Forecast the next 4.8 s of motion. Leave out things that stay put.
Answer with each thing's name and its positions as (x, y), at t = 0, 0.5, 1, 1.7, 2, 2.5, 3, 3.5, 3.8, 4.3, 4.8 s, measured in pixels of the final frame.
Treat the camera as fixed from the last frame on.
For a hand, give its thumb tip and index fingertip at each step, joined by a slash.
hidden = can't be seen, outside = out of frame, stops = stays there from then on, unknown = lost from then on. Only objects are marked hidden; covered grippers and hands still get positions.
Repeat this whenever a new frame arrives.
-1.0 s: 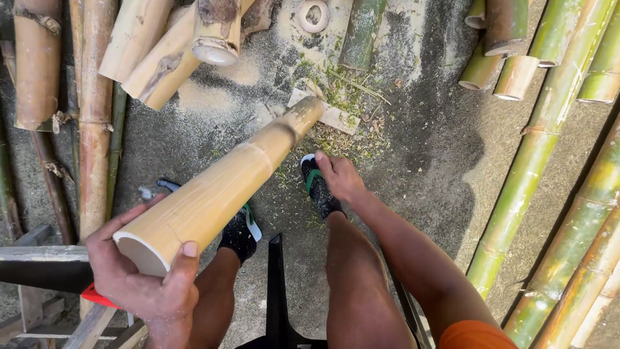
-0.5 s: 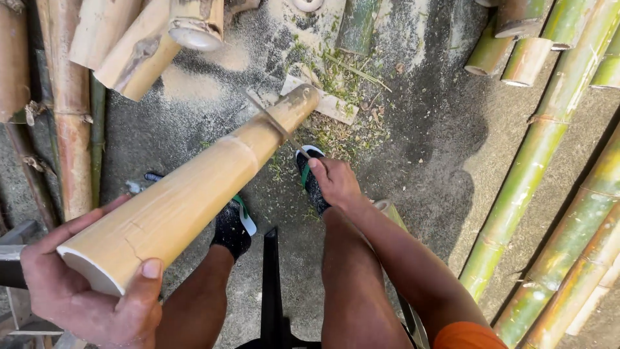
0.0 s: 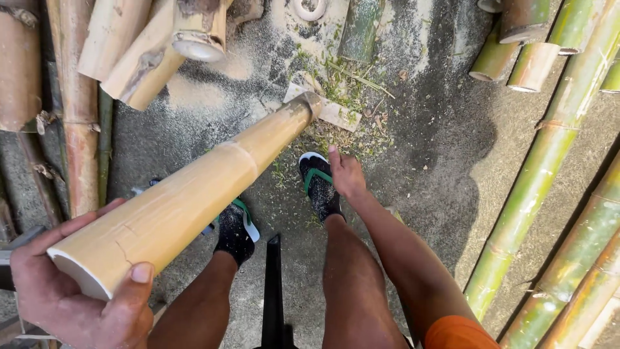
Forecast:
pale scraped bamboo tube: (190, 196) (197, 197) (200, 204) (195, 204) (194, 202) (182, 210) (213, 247) (215, 234) (209, 227) stops
thin-bladed scraping knife: (314, 114) (328, 118) (301, 111) (307, 113) (320, 111) (322, 113) (326, 125) (292, 135) (302, 126) (306, 126) (293, 136)
left hand: (144, 257)/(85, 231) (149, 250)/(92, 225) (158, 261)/(102, 234) (140, 275)/(83, 249) (132, 280)/(81, 250) (129, 261)/(83, 247) (241, 284)/(155, 249) (230, 276)/(145, 248) (217, 275)/(133, 254) (208, 278)/(129, 254) (212, 286)/(130, 259)
right hand: (335, 147)/(339, 170) (340, 156)/(340, 175) (321, 141)/(328, 164) (324, 153)/(327, 170) (334, 143)/(335, 161) (337, 147)/(338, 166) (330, 159)/(334, 167) (315, 160)/(320, 181) (327, 161)/(335, 175) (330, 166)/(337, 184) (319, 169)/(330, 182)

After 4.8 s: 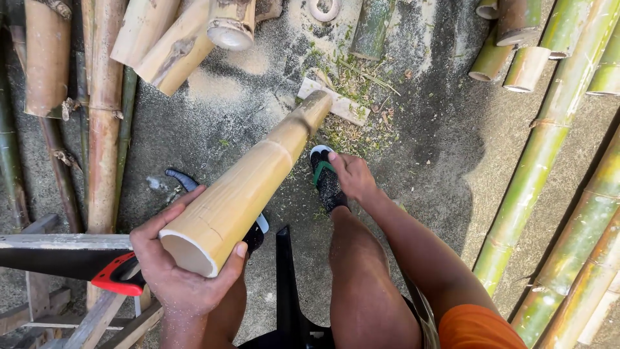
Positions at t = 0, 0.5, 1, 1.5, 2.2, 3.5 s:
pale scraped bamboo tube: (244, 186) (241, 191) (242, 184) (242, 181) (231, 185) (218, 187)
thin-bladed scraping knife: (307, 127) (316, 120) (305, 123) (310, 124) (345, 116) (310, 114)
left hand: (242, 240)/(175, 209) (235, 246)/(166, 217) (234, 232)/(159, 206) (222, 230)/(151, 210) (197, 235)/(135, 219) (185, 242)/(118, 225)
right hand: (331, 158)/(340, 172) (345, 151)/(355, 173) (334, 158)/(339, 178) (330, 155)/(337, 172) (358, 143)/(361, 163) (331, 137)/(336, 162)

